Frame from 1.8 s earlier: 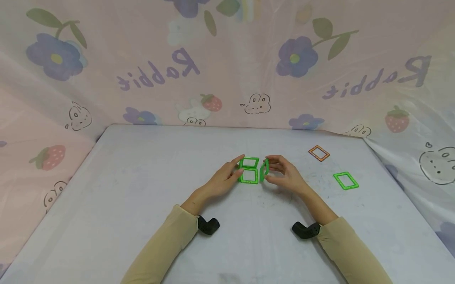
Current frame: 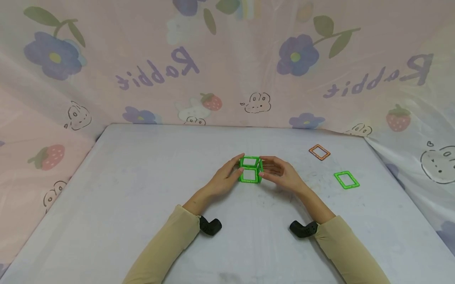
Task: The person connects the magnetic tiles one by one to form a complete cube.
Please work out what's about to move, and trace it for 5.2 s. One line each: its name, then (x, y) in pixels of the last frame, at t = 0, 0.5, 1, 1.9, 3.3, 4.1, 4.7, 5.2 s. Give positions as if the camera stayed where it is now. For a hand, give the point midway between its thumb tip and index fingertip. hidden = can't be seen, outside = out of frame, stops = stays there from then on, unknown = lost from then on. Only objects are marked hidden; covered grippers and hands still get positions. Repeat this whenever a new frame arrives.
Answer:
green square magnetic tile: (259, 170) (259, 170) (260, 169) (260, 169) (258, 167) (255, 164) (252, 163) (251, 163)

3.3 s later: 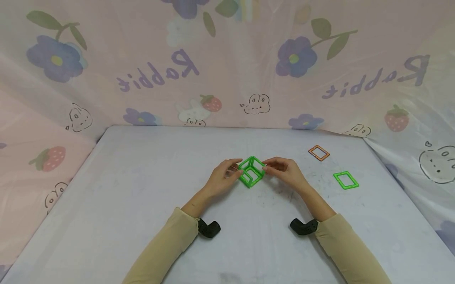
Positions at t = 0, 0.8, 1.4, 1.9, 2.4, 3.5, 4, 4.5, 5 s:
right hand: (266, 168) (266, 167) (265, 166) (263, 166) (265, 167) (297, 165) (307, 166) (315, 168) (324, 170)

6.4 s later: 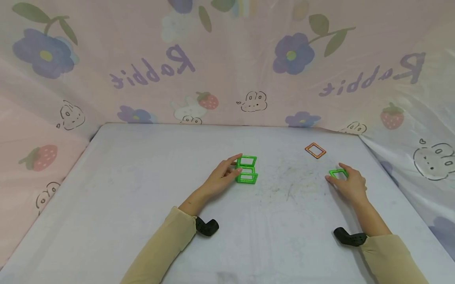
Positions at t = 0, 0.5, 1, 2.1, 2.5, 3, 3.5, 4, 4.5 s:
green square magnetic tile: (340, 176) (335, 177) (323, 177) (300, 171) (294, 170) (289, 169) (285, 167) (280, 169) (274, 169)
right hand: (339, 171) (339, 175) (326, 172) (302, 165) (298, 165) (293, 163) (289, 165) (284, 166) (278, 168)

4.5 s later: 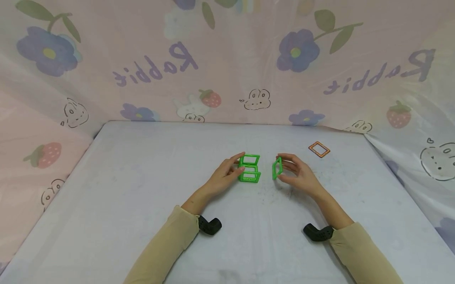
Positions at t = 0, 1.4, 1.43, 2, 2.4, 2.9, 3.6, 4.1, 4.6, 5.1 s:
green square magnetic tile: (277, 168) (264, 169) (264, 169) (262, 169) stops
right hand: (281, 167) (266, 168) (266, 168) (264, 168) (263, 167) (263, 167) (270, 163) (284, 157) (291, 157) (302, 152)

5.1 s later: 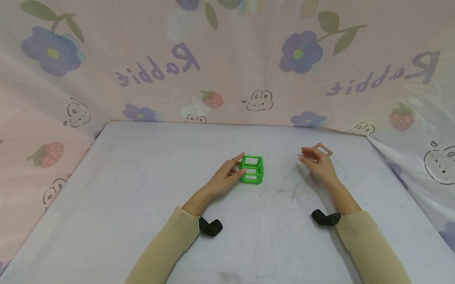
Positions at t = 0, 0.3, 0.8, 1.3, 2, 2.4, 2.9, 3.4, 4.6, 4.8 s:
orange square magnetic tile: (321, 151) (321, 151) (321, 151) (320, 151) (318, 152) (317, 154) (317, 155) (312, 152) (298, 148) (295, 148)
right hand: (304, 153) (308, 152) (313, 150) (318, 148) (322, 151) (320, 152) (320, 152) (315, 151) (300, 148) (298, 147)

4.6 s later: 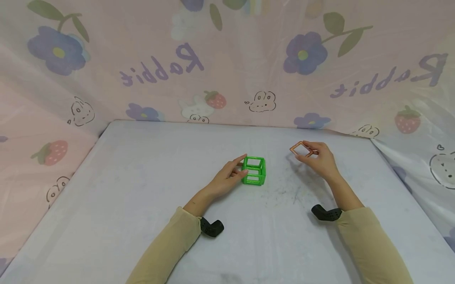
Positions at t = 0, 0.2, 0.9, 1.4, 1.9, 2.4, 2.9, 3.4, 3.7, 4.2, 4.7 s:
orange square magnetic tile: (301, 150) (299, 150) (290, 151) (285, 152) (279, 154) (273, 157) (267, 159) (262, 160) (260, 161) (257, 161) (255, 162)
right hand: (303, 149) (301, 149) (291, 150) (285, 151) (280, 154) (272, 158) (267, 160) (262, 162) (260, 162) (257, 162) (255, 163)

